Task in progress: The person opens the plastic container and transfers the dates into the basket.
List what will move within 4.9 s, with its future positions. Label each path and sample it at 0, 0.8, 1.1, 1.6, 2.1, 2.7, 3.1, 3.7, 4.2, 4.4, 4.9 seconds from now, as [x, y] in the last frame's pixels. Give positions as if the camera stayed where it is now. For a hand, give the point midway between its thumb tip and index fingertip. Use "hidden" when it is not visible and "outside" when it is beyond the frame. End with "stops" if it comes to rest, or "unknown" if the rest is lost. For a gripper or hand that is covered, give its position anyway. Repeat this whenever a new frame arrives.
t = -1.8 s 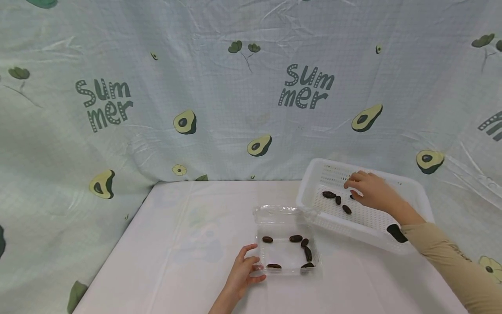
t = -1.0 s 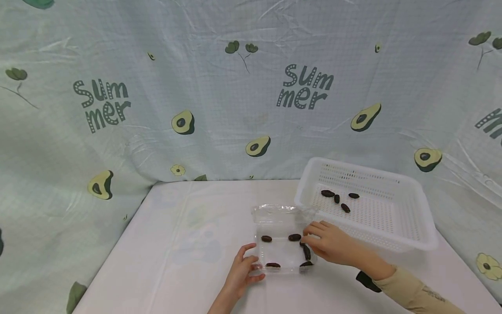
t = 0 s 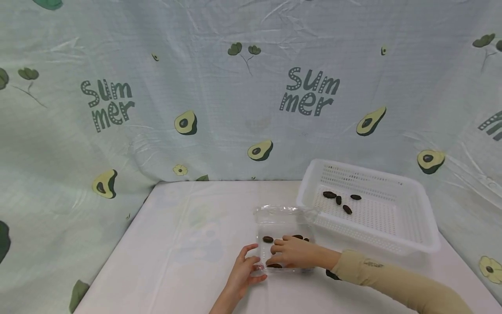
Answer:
dark brown date: [275, 266] [282, 260] [296, 252] [327, 233] [349, 191] [352, 187] [340, 198] stops
right hand: [273, 268] [278, 261] [292, 255] [323, 233] [346, 193] [352, 186] [350, 192] [350, 194] [343, 210] [330, 226] [295, 243]

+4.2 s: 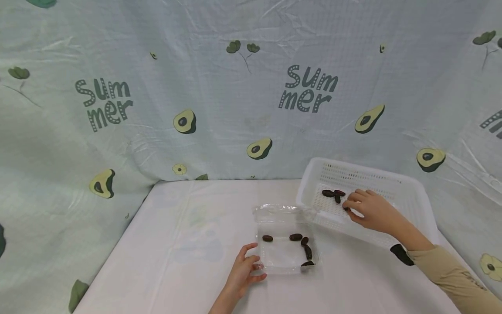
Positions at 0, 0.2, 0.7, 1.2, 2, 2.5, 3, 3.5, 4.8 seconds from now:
dark brown date: [296, 236] [296, 236] [296, 236] hidden hidden hidden [355, 201] [352, 180] [354, 217]
right hand: [343, 211] [329, 227] [294, 244] [288, 245] [290, 243] [303, 243] [344, 204] [346, 182] [349, 189]

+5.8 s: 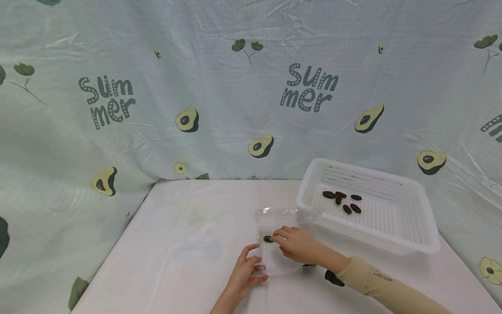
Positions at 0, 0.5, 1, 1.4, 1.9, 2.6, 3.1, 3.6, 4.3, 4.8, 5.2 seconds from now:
dark brown date: [268, 238] [268, 240] hidden hidden hidden hidden [360, 200] stops
right hand: [272, 243] [266, 245] [280, 249] [295, 248] [334, 222] [361, 188] [360, 187] [348, 194] [308, 244] [301, 247] [302, 244]

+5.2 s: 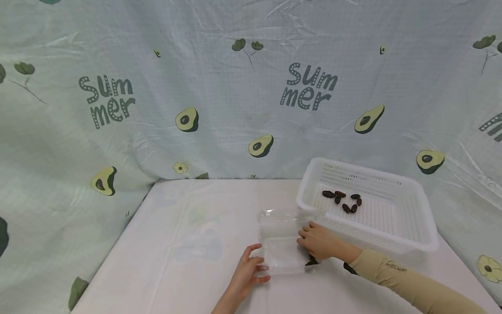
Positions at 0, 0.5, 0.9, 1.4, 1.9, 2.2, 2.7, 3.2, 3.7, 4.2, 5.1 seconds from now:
dark brown date: hidden hidden [327, 240] [362, 197] [367, 183] [362, 187] [347, 199] stops
right hand: [301, 245] [302, 244] [323, 242] [356, 199] [362, 185] [359, 189] [356, 191] [354, 196] [325, 246] [306, 253] [306, 251]

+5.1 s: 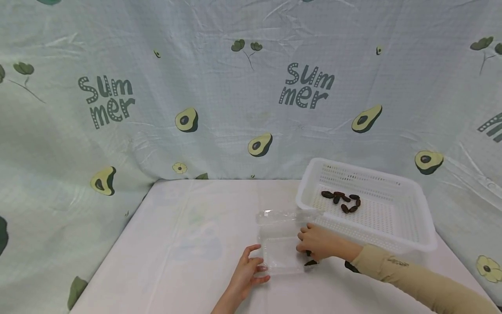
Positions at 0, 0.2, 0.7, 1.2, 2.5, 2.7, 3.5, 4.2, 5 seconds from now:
dark brown date: [308, 253] [309, 249] [342, 226] [360, 189] [349, 207] stops
dark brown date: [311, 263] [311, 263] [311, 263] [311, 263] [311, 263] [311, 263] [311, 263] [303, 267] [346, 223]
right hand: [305, 252] [307, 250] [338, 230] [354, 192] [348, 200] [345, 222] [301, 264] [300, 267] [342, 225]

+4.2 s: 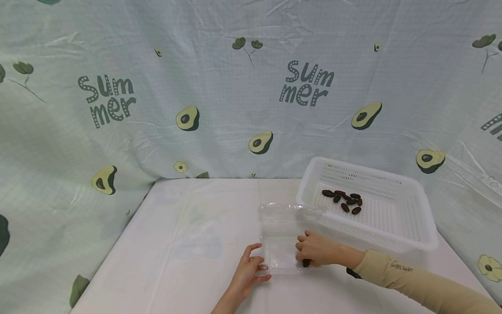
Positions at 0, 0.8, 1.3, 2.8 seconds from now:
dark brown date: [306, 263] [349, 217] [350, 191] [334, 206]
right hand: [303, 262] [344, 220] [346, 193] [337, 200]

